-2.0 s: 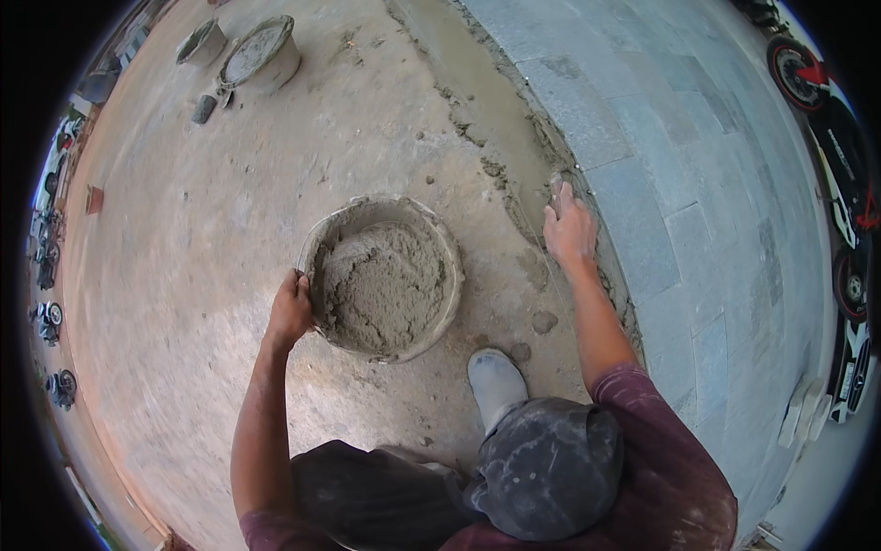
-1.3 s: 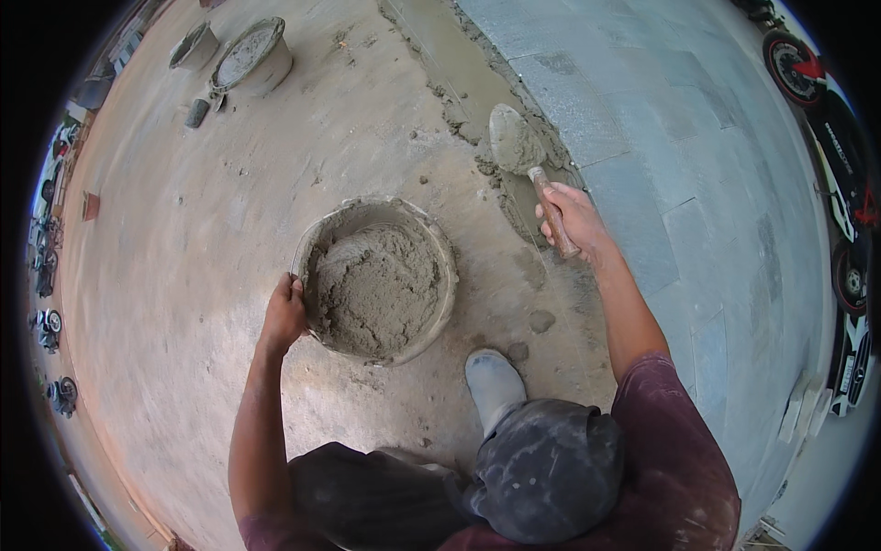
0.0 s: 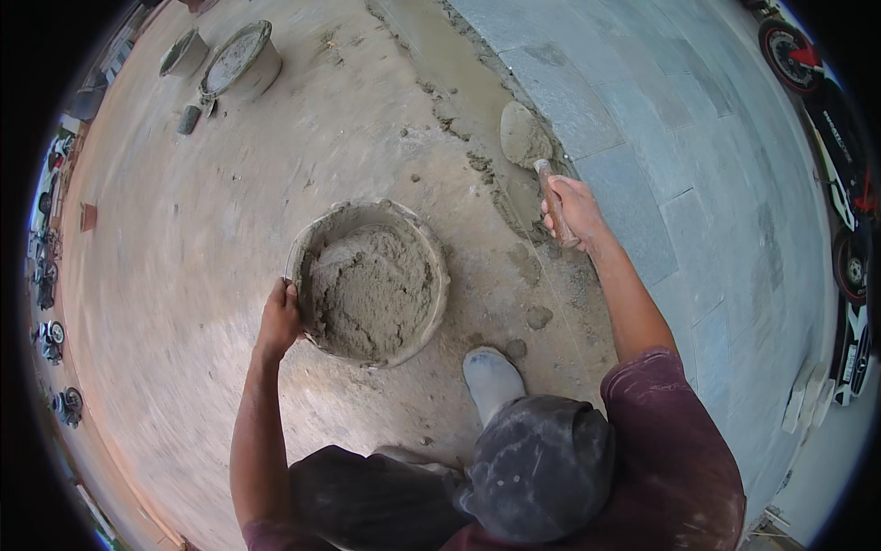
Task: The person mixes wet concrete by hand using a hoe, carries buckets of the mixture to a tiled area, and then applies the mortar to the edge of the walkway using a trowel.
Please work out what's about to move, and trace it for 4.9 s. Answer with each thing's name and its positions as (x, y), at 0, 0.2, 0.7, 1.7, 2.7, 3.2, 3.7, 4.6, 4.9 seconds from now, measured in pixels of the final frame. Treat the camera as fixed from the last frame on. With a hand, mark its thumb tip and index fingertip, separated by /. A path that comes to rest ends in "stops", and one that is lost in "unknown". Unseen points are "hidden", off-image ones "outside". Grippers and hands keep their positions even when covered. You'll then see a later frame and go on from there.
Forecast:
wooden-handled trowel: (534, 154) (547, 199) (558, 222) (580, 249) (482, 268) (522, 174) (517, 163) (558, 232) (537, 185)
left hand: (293, 282)/(302, 292) (287, 288)/(296, 293) (292, 278)/(301, 287) (282, 295)/(294, 301) (288, 300)/(293, 311) stops
right hand: (556, 183)/(545, 195) (567, 222)/(556, 230) (578, 246)/(574, 255) (609, 294)/(612, 280) (518, 318)/(524, 289) (545, 204)/(555, 201) (542, 182)/(547, 197) (589, 236)/(599, 253) (572, 198)/(568, 205)

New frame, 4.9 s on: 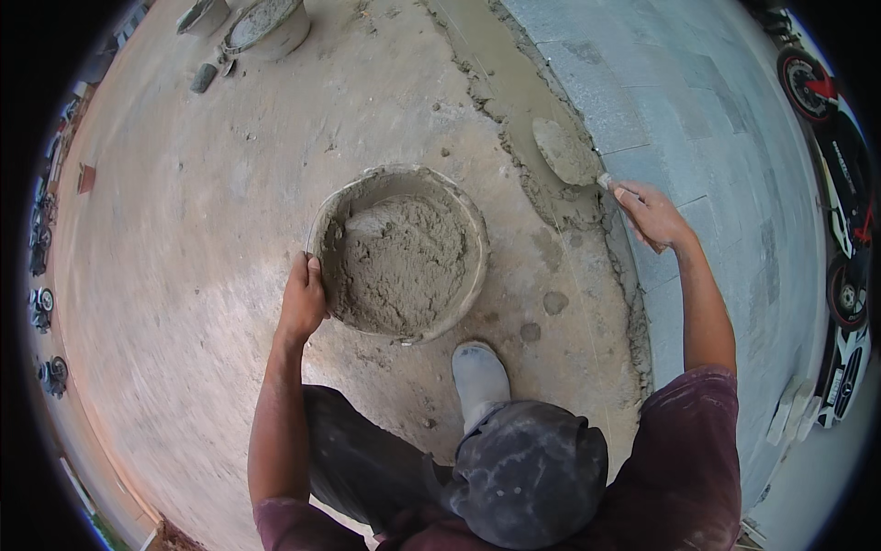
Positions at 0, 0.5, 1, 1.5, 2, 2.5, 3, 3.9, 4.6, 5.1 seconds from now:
wooden-handled trowel: (586, 172) (629, 276) (570, 174) (573, 162) (564, 162) (580, 180) (615, 276) (600, 232) (607, 240) (621, 279)
right hand: (620, 189)/(613, 196) (655, 304)/(648, 304) (599, 193)/(606, 209) (598, 185)/(595, 187) (589, 173)/(587, 180) (606, 192)/(607, 200) (636, 303)/(634, 305) (621, 265)/(619, 268) (628, 272)/(623, 280) (638, 304)/(633, 320)

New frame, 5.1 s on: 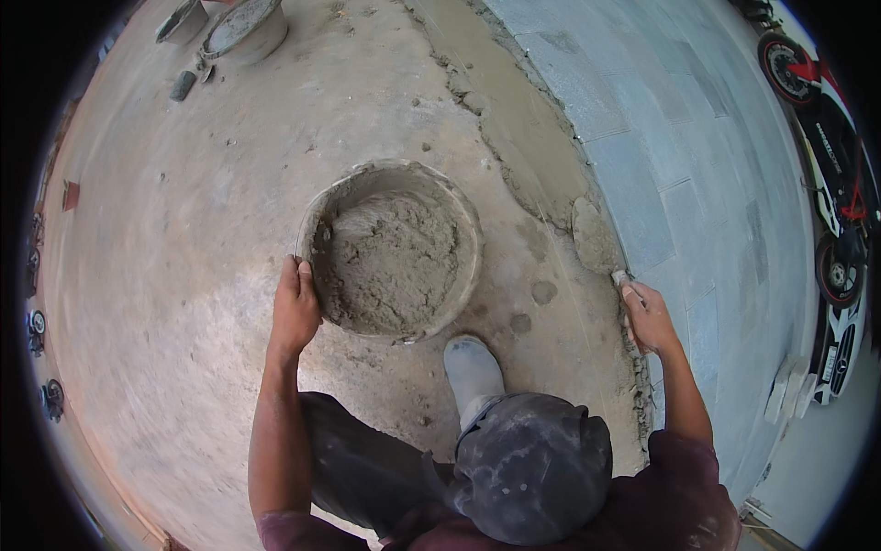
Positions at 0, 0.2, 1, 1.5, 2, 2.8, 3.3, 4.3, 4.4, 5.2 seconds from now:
mortar-filled bucket with wire handle: (391, 249) (400, 243) (396, 243) (397, 242) (412, 248) (417, 236) (403, 239) stops
wooden-handled trowel: (607, 259) (585, 202) (598, 230) (606, 253) (507, 222) (450, 296) (608, 269) (500, 242) (495, 241) (452, 305)
left hand: (304, 262)/(309, 269) (317, 252)/(323, 262) (311, 253)/(318, 263) (314, 252)/(321, 263) (351, 225)/(352, 237) (341, 224)/(345, 234) (310, 238)/(320, 245) (324, 233)/(326, 246) (327, 233)/(329, 245) (338, 225)/(345, 234)
right hand: (625, 281)/(622, 297) (608, 225)/(604, 236) (622, 262)/(619, 255) (625, 283)/(624, 283) (547, 271)/(553, 243) (489, 338)/(502, 350) (605, 310)/(618, 305) (548, 292)/(560, 265) (539, 288)/(552, 262) (486, 331)/(496, 350)

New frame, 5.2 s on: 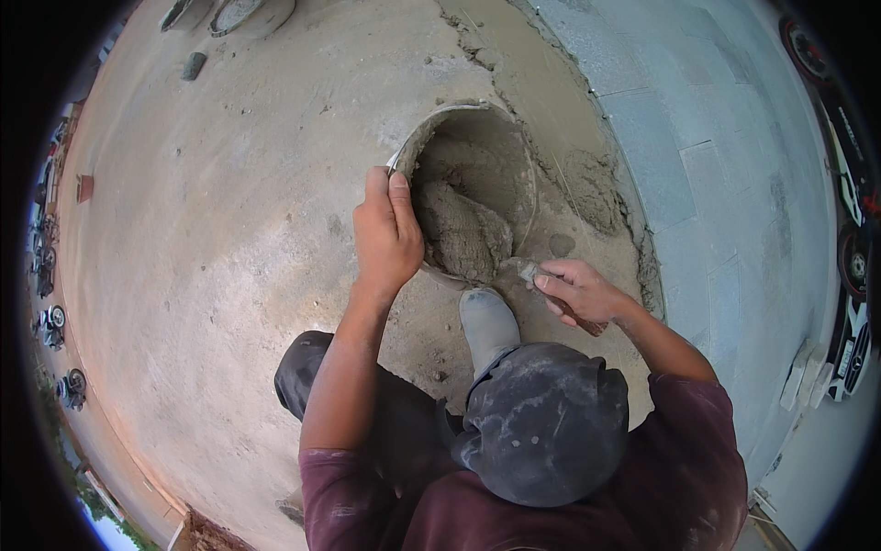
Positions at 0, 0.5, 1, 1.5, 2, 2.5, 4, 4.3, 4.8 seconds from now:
mortar-filled bucket with wire handle: (464, 193) (461, 191) (433, 192) (408, 195) (403, 193) (416, 190) (424, 191) (409, 193) (410, 195)
wooden-handled trowel: (501, 256) (599, 245) (629, 246) (641, 237) (637, 201) (621, 228) (620, 193) (644, 258) (607, 214)
left hand: (397, 174)/(399, 185) (375, 183)/(381, 196) (338, 195)/(346, 203) (317, 200)/(327, 198) (316, 197)/(325, 193) (323, 195)/(334, 191) (326, 194)/(333, 190) (318, 198)/(323, 192) (319, 199)/(327, 195)
right hand: (538, 279)/(545, 297) (615, 284)/(614, 294) (633, 284)/(643, 270) (645, 270)/(653, 256) (642, 241)/(646, 237) (637, 250)/(639, 253) (633, 212)/(635, 223) (656, 280)/(656, 287) (628, 235)/(631, 239)

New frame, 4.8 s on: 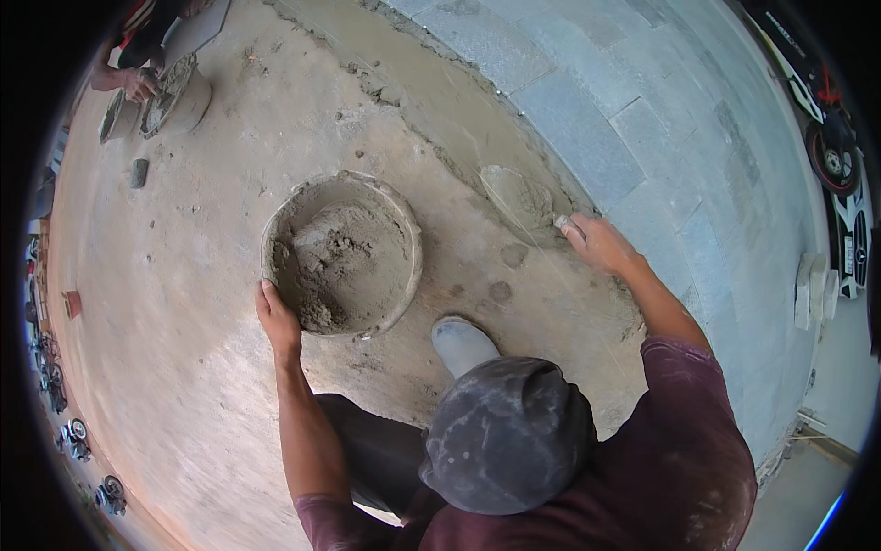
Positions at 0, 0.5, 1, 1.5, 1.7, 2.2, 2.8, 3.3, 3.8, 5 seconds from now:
wooden-handled trowel: (541, 214) (581, 232) (594, 253) (552, 223) (531, 192) (579, 240) (393, 253) (447, 265) (545, 202) (556, 243)
left hand: (263, 281)/(273, 274) (259, 282)/(269, 274) (260, 283)/(274, 277) (267, 279)/(280, 280) (266, 275)/(277, 285) (271, 270)/(278, 276) (278, 258)/(283, 267) (271, 262)/(283, 269) (264, 271)/(276, 276) (263, 276)/(275, 282)
right hand: (568, 230)/(578, 231) (605, 255)/(610, 258) (610, 275)/(615, 280) (574, 235)/(583, 244) (554, 212)/(564, 220) (600, 258)/(608, 260) (428, 280)/(428, 257) (484, 296)/(493, 281) (564, 229)/(574, 223) (582, 253)/(594, 264)

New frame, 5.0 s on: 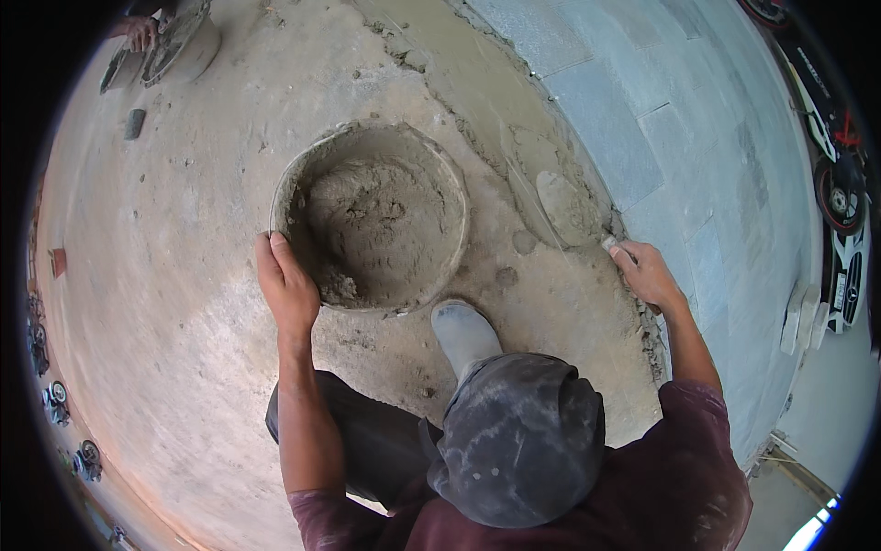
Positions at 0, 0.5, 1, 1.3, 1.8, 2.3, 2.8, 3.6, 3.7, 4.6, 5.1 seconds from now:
mortar-filled bucket with wire handle: (370, 219) (379, 213) (383, 207) (372, 215) (377, 214) (375, 211) (372, 216) (380, 209) (381, 205) (382, 199) (370, 212)
wooden-handled trowel: (589, 231) (586, 206) (566, 166) (608, 243) (573, 203) (599, 229) (622, 274) (573, 182) (589, 197) (615, 241) (631, 290)
left hand: (278, 231)/(291, 240) (285, 229)/(297, 235) (286, 224)/(300, 227) (277, 232)/(292, 237) (280, 229)/(293, 233) (274, 228)/(287, 230) (271, 233)/(284, 235) (286, 217)/(291, 226) (285, 215)/(290, 223) (278, 208)/(295, 205) (266, 223)/(283, 215)
right hand: (615, 246)/(623, 259) (607, 229)/(613, 245) (588, 192)/(593, 212) (630, 251)/(635, 257) (600, 218)/(607, 227) (623, 253)/(628, 261) (633, 296)/(634, 304) (593, 202)/(601, 210) (605, 213)/(609, 225) (628, 257)/(627, 276) (643, 312)/(644, 316)

